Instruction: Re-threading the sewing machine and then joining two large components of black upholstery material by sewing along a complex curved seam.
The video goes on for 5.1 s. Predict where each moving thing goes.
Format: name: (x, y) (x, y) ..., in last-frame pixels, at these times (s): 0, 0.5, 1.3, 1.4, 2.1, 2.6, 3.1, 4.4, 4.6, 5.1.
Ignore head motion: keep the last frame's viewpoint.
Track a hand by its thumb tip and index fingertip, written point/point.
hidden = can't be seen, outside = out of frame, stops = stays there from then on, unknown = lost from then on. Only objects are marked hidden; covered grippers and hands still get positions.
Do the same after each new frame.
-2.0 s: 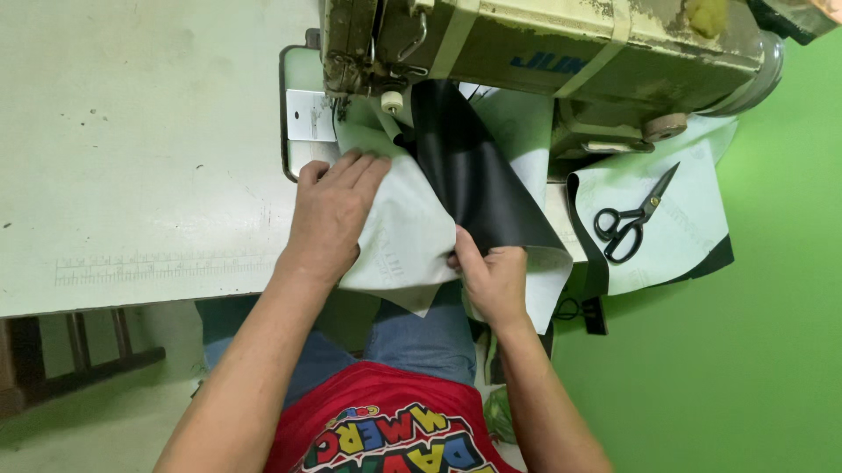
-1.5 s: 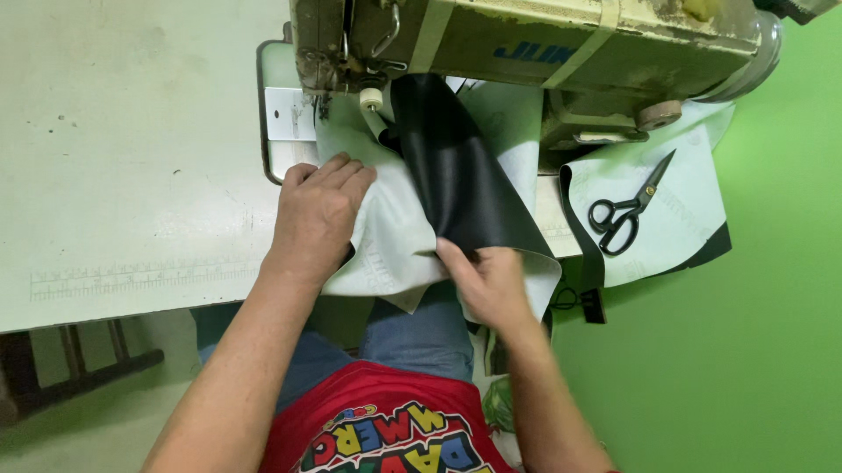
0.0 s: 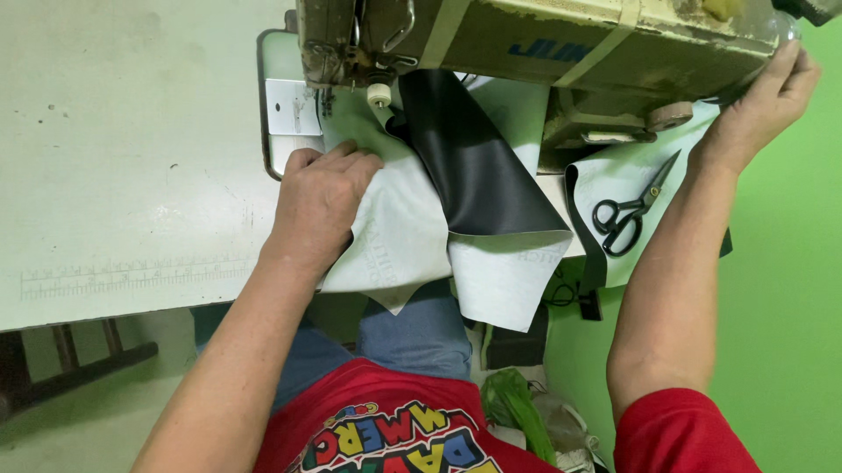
white-backed upholstery panel: (388, 217) (387, 214) (375, 209) (375, 209) (366, 206) (378, 214) (389, 239) (386, 222) (378, 218) (370, 211)
large black upholstery panel: (484, 184) (483, 181) (476, 187) (477, 186) (477, 186) (475, 201) (476, 211) (480, 217) (478, 215) (472, 209)
sewing machine handwheel: (784, 39) (785, 44) (787, 43) (788, 42) (787, 58) (787, 58) (787, 58) (782, 55) stops
left hand: (354, 189)/(371, 181) (352, 180)/(373, 173) (331, 182)/(362, 166) (314, 184)/(362, 161) (328, 182)/(369, 171) (370, 183)/(381, 162) (324, 237)/(378, 162) (320, 203)/(373, 160) (301, 199)/(372, 158) (294, 185)/(360, 138)
right hand: (794, 50)/(775, 48) (776, 68)/(746, 64) (801, 25)/(780, 37) (792, 59)/(767, 72) (725, 129)/(751, 101) (426, 264)/(424, 258) (411, 267)/(434, 277) (794, 20)/(785, 19) (797, 22)/(791, 13) (797, 32)/(796, 20)

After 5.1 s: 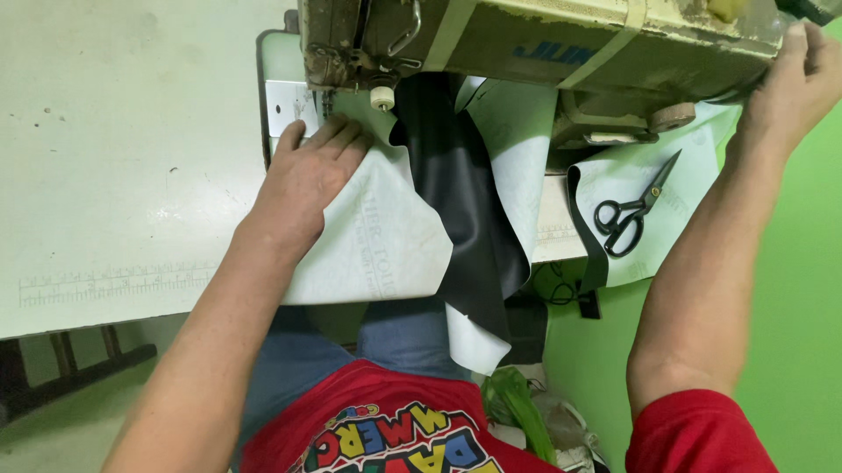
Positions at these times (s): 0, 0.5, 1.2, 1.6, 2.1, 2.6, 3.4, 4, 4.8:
white-backed upholstery panel: (371, 213) (422, 219) (384, 224) (387, 227) (397, 238) (388, 234) (380, 223) (367, 205) (380, 216)
large black upholstery panel: (474, 210) (485, 206) (484, 214) (479, 230) (485, 237) (480, 237) (461, 235) (451, 220) (461, 243)
left hand: (293, 187)/(360, 140) (390, 217)/(415, 168) (403, 216)/(417, 170) (394, 219)/(416, 175) (394, 253)/(407, 200) (372, 245)/(398, 205) (350, 217)/(384, 188) (369, 191)/(388, 167) (330, 223)/(366, 186)
right hand: (798, 32)/(797, 20) (775, 70)/(756, 77) (457, 254)/(446, 244) (398, 314)/(393, 309) (415, 305)/(408, 306) (408, 301)/(401, 299) (796, 30)/(783, 23) (796, 47)/(808, 29) (458, 182)/(464, 136)

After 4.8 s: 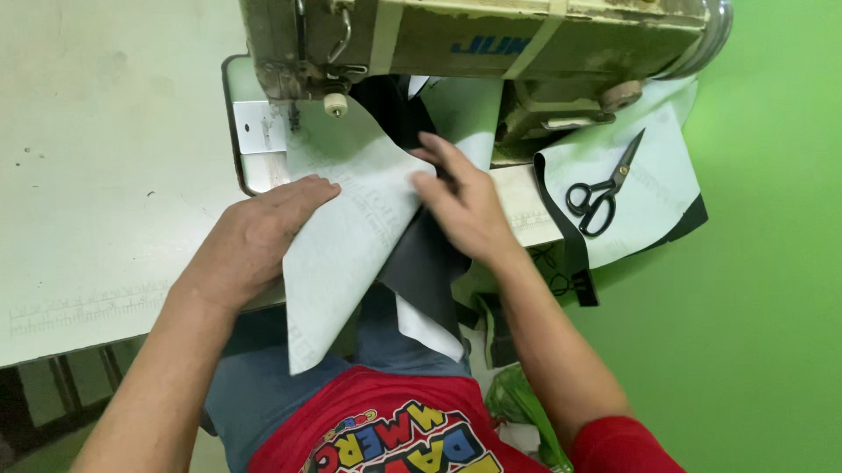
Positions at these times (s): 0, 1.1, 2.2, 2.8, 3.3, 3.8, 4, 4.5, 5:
white-backed upholstery panel: (349, 217) (392, 206) (389, 237) (359, 240) (340, 222) (362, 230) (375, 225) (376, 226) (388, 240)
large black upholstery panel: (434, 236) (454, 190) (466, 226) (437, 241) (419, 230) (438, 233) (450, 228) (454, 231) (460, 238)
left hand: (304, 229)/(332, 190) (338, 226)/(363, 200) (327, 238)/(354, 210) (317, 250)/(356, 226) (318, 250)/(359, 230) (311, 236)/(352, 210) (325, 237)/(362, 218) (315, 230)/(357, 214) (312, 227)/(345, 220)
right hand: (415, 175)/(421, 133) (490, 277)/(487, 232) (461, 368)/(449, 383) (387, 436)/(383, 400) (413, 274)/(412, 237) (409, 260)/(395, 244) (432, 249)/(419, 241) (432, 251)/(439, 259) (656, 75)/(663, 66)

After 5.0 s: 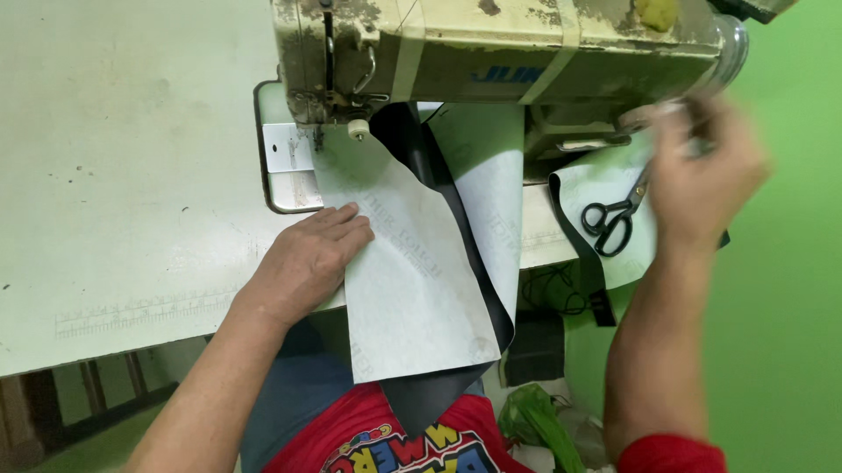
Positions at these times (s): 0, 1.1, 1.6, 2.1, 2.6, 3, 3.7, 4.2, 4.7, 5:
white-backed upholstery panel: (405, 256) (394, 236) (382, 218) (387, 226) (386, 213) (388, 211) (382, 185) (376, 176) stops
large black upholstery panel: (476, 256) (466, 246) (454, 238) (452, 233) (454, 223) (456, 223) (451, 195) (447, 187) (453, 180) (452, 177)
left hand: (333, 242)/(365, 236) (315, 220)/(358, 202) (314, 186)/(348, 180) (343, 257)/(364, 236) (366, 244)/(375, 229) (359, 251)/(371, 233) (346, 204)/(358, 195) (339, 222)/(357, 205) (429, 249)/(384, 233) (408, 217)/(402, 225)
right hand: (670, 103)/(677, 94) (743, 59)/(727, 61) (731, 71)/(711, 73) (570, 145)/(598, 127) (425, 229)/(440, 218) (423, 232)/(432, 230) (416, 195)/(433, 208) (408, 192)/(419, 198) stops

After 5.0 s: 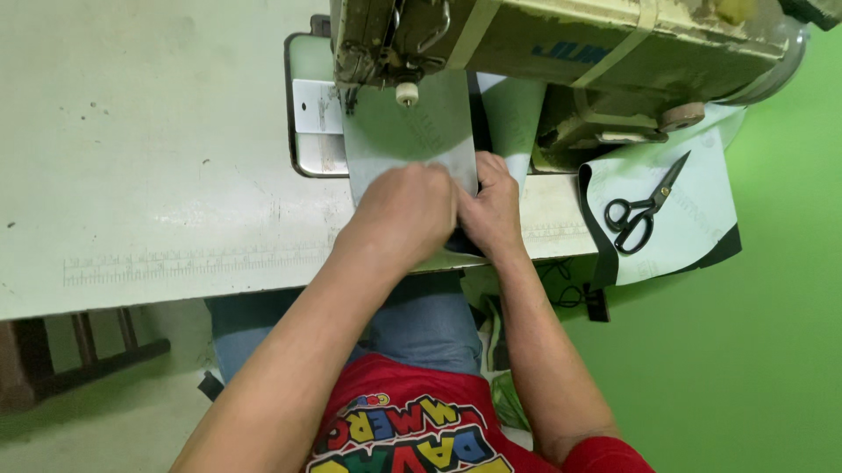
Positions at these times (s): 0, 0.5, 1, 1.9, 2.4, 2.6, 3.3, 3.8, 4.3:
white-backed upholstery panel: (410, 147) (414, 151) (414, 152) (416, 139) (413, 130) (413, 127) (404, 127) (408, 128) (412, 125)
large black upholstery panel: (487, 158) (493, 171) (490, 176) (488, 177) (483, 168) (481, 165) stops
left hand: (442, 195)/(432, 202) (412, 231)/(432, 166) (410, 209)/(421, 168) (400, 197)/(419, 153) (401, 176)/(416, 133) (400, 168)/(415, 129) (406, 170)/(419, 183) (415, 169)/(422, 170) (425, 177)/(443, 133)
right hand: (443, 174)/(451, 179) (461, 170)/(462, 189) (495, 162)/(503, 157) (808, 22)/(796, 25) (803, 33)/(794, 26) (804, 43)/(788, 36) (803, 51)/(808, 40) (799, 14)/(781, 30) (785, 20)/(783, 46)

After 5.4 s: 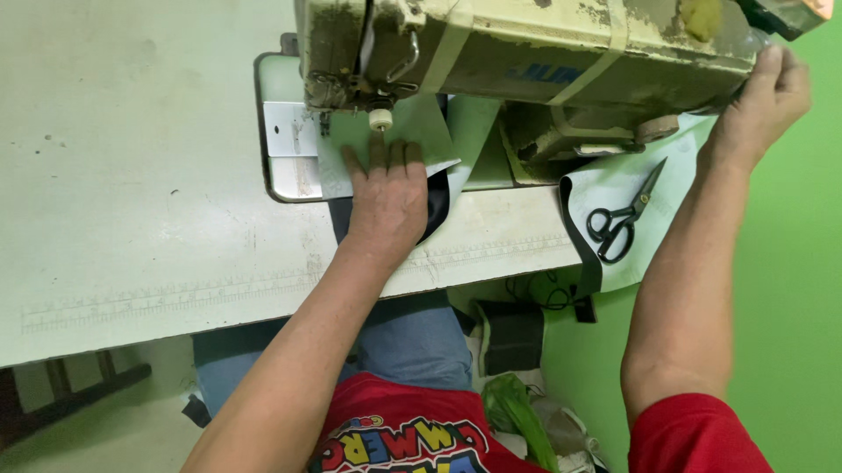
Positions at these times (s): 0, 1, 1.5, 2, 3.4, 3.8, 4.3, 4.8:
white-backed upholstery panel: (384, 138) (398, 130) (380, 132) (380, 131) (378, 134) (376, 135) (374, 147) (344, 163)
large black upholstery panel: (450, 177) (440, 187) (440, 188) (438, 187) (435, 183) (434, 186) (442, 183) (439, 151)
left hand: (405, 187)/(408, 149) (406, 170)/(414, 188) (407, 172)/(410, 189) (400, 176)/(408, 188) (392, 172)/(405, 169) (404, 177)/(400, 189) (375, 192)/(398, 186) (385, 231)/(391, 199)
right hand: (775, 53)/(764, 48) (767, 47)/(757, 43) (753, 90)/(730, 94) (767, 72)/(747, 76) (759, 79)/(743, 90) (578, 152)/(603, 138) (422, 160)/(431, 180) (389, 210)/(395, 232)

